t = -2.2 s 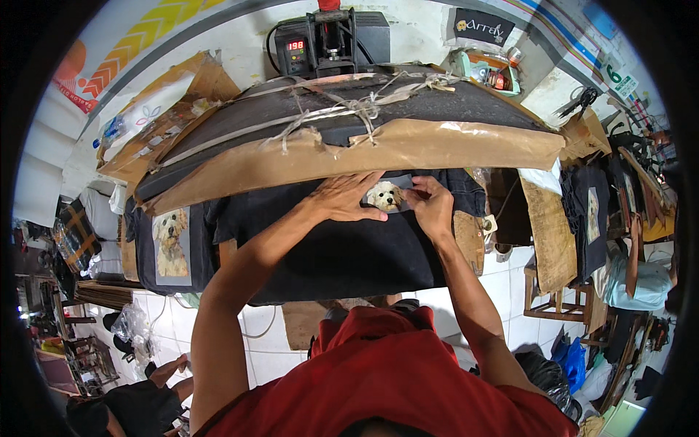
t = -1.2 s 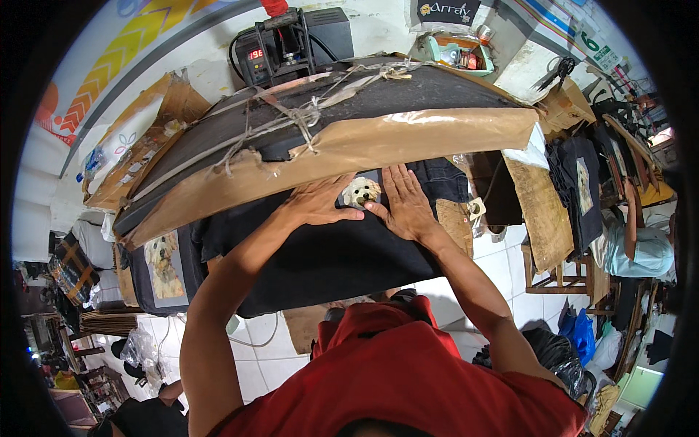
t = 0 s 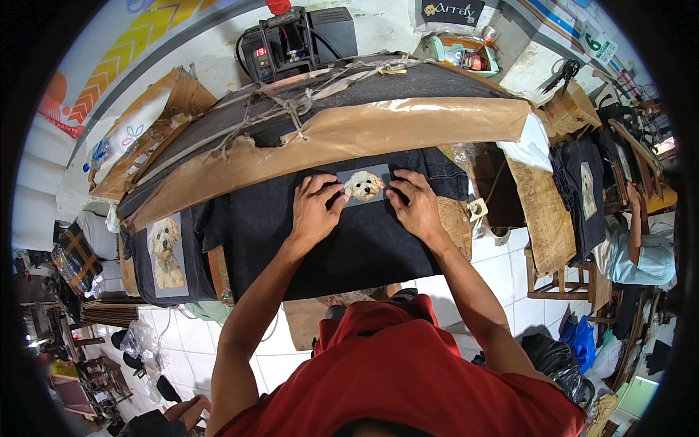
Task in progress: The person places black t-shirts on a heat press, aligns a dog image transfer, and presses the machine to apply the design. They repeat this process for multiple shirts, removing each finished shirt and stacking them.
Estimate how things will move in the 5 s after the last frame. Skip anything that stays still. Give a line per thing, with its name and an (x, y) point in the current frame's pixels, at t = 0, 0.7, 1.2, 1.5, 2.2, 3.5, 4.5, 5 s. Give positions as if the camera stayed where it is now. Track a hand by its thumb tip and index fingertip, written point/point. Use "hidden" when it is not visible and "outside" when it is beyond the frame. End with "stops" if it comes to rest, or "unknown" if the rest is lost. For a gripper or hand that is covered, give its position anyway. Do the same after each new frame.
heat press lid with red-taped lever: (319, 111) (319, 111) (319, 111) (319, 111) (319, 111) (319, 111) (319, 111) (307, 122)
left hand: (343, 198)/(340, 188) (363, 207)/(356, 157) (363, 208)/(357, 156) (361, 206)/(355, 156) (358, 197)/(348, 156) (340, 196)/(338, 187) (338, 193)/(336, 184) (258, 279)/(250, 267)
right hand: (392, 192)/(393, 183) (393, 190)/(393, 181) (393, 191)/(395, 181) (370, 199)/(388, 161) (393, 191)/(394, 182) (399, 190)/(394, 180) (399, 190)/(394, 181) unknown

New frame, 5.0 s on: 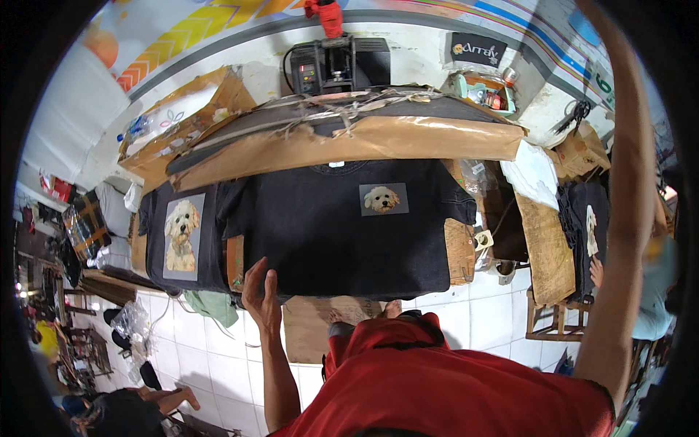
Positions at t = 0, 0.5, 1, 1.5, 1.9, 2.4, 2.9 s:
heat press lid with red-taped lever: (342, 132) (333, 140) (188, 218) (269, 186) (297, 203) (306, 202) (316, 197)
left hand: (272, 269)/(266, 259) (255, 320)/(248, 306) (390, 317)/(373, 250) (382, 310)/(369, 273) (380, 302)/(367, 268) (381, 295)/(366, 263) (378, 296)/(365, 264)

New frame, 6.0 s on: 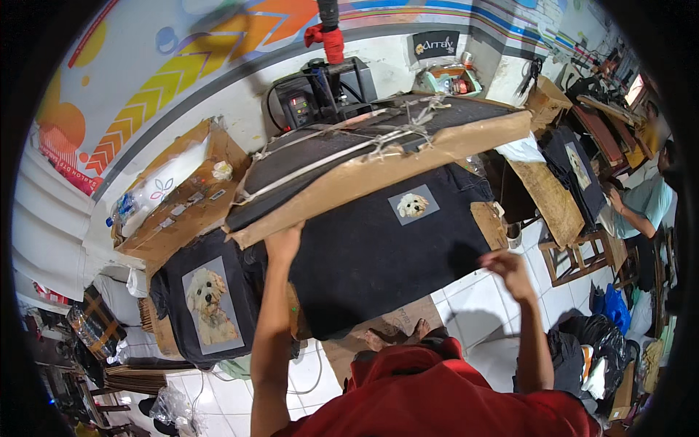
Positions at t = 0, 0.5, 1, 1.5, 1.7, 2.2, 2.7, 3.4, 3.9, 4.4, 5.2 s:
black t-shirt: (377, 251) (430, 226) (584, 212) (591, 225) (551, 249) (436, 338) (392, 245) (390, 245) (383, 235) (384, 233) (387, 247)
left hand: (300, 216)/(294, 207) (445, 271)/(441, 252) (494, 244)/(480, 225) (519, 262)/(502, 258) (465, 295)/(451, 293) (317, 421)/(304, 419) (267, 195)/(256, 187) (272, 271)/(265, 271) (332, 336)/(331, 340) (331, 263)/(310, 256) (291, 197)/(283, 191)
right hand: (495, 261)/(491, 256) (474, 213)/(465, 203) (612, 166)/(607, 165) (657, 166)/(645, 140) (631, 179)/(618, 140) (559, 235)/(561, 227) (442, 127)/(443, 118) (480, 175)/(481, 164) (486, 261)/(485, 257) (437, 213)/(436, 194) (427, 147)/(423, 137)

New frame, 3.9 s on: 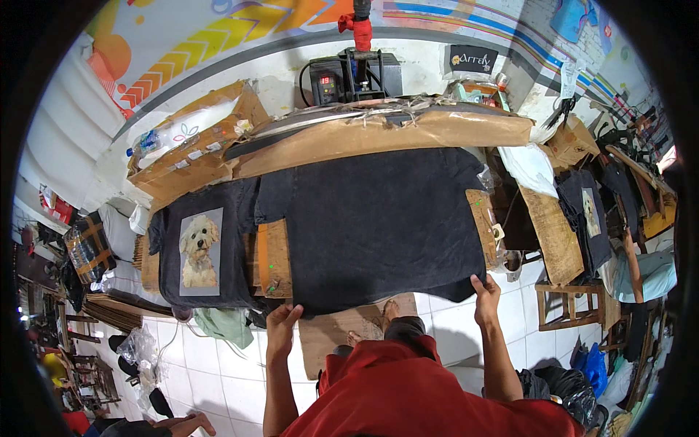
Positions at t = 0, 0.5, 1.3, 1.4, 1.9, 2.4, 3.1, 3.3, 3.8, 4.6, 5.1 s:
black t-shirt: (377, 227) (375, 222) (380, 243) (381, 246) (379, 228) stops
large dog portrait transfer sheet: hidden hidden hidden hidden hidden hidden hidden hidden (525, 162) (518, 161) (507, 155)
left hand: (301, 308)/(299, 312) (317, 235)/(300, 224) (300, 171)/(294, 164) (300, 173)/(294, 165) (327, 219)/(308, 198) (338, 236)/(307, 210) (328, 250)/(304, 229) (324, 251)/(304, 229) (320, 252)/(298, 233) unknown
right hand: (472, 279)/(472, 274) (432, 215)/(435, 197) (441, 156)/(440, 147) (444, 157)/(443, 147) (432, 205)/(444, 180) (426, 226)/(442, 200) (490, 221)/(492, 219) (484, 212)/(484, 208) (509, 167)/(513, 164) (519, 158)/(520, 156) (516, 177)/(513, 169)

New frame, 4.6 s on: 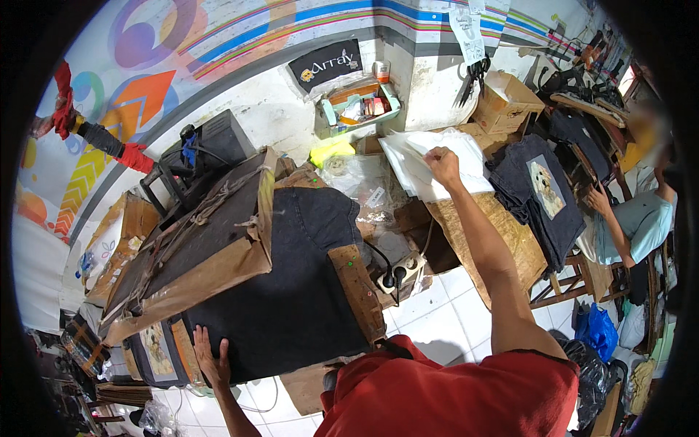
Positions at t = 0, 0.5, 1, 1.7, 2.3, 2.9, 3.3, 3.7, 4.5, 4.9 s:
large dog portrait transfer sheet: (426, 164) (382, 183) (258, 354) (266, 324) (260, 312) (251, 298) (247, 300) stops
right hand: (427, 158)/(429, 155) (406, 204)/(398, 197) (274, 326)/(269, 315) (243, 254)/(243, 235) (251, 259)/(250, 232) (286, 283)/(284, 264) (303, 308)/(302, 296) (301, 308)/(301, 295) (307, 314)/(305, 306) (307, 314)/(304, 306)

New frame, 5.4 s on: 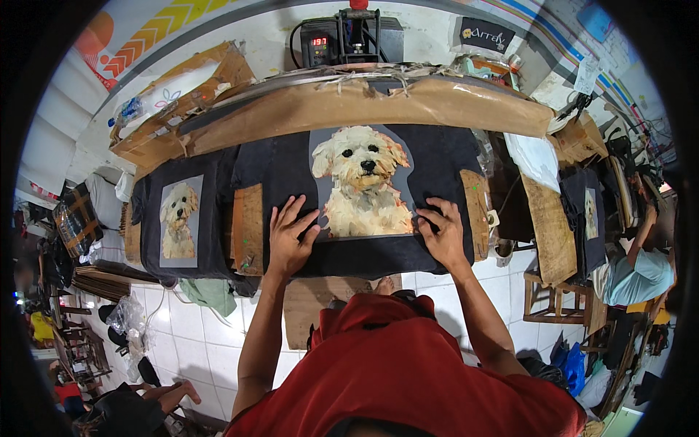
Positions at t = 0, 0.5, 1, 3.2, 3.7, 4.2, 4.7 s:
heat press lid with red-taped lever: (360, 96) (360, 96) (360, 96) (350, 152) (231, 172) (279, 164) (311, 172)
left hand: (317, 227)/(316, 213) (310, 224)/(309, 207) (305, 221)/(299, 203) (185, 254)/(177, 239) (456, 294)/(430, 251) (410, 266)/(403, 249) (397, 256)/(387, 239)
right hand: (424, 221)/(420, 211) (425, 221)/(423, 209) (426, 218)/(425, 208) outside (375, 299)/(357, 256) (364, 283)/(350, 249) (374, 278)/(361, 255)

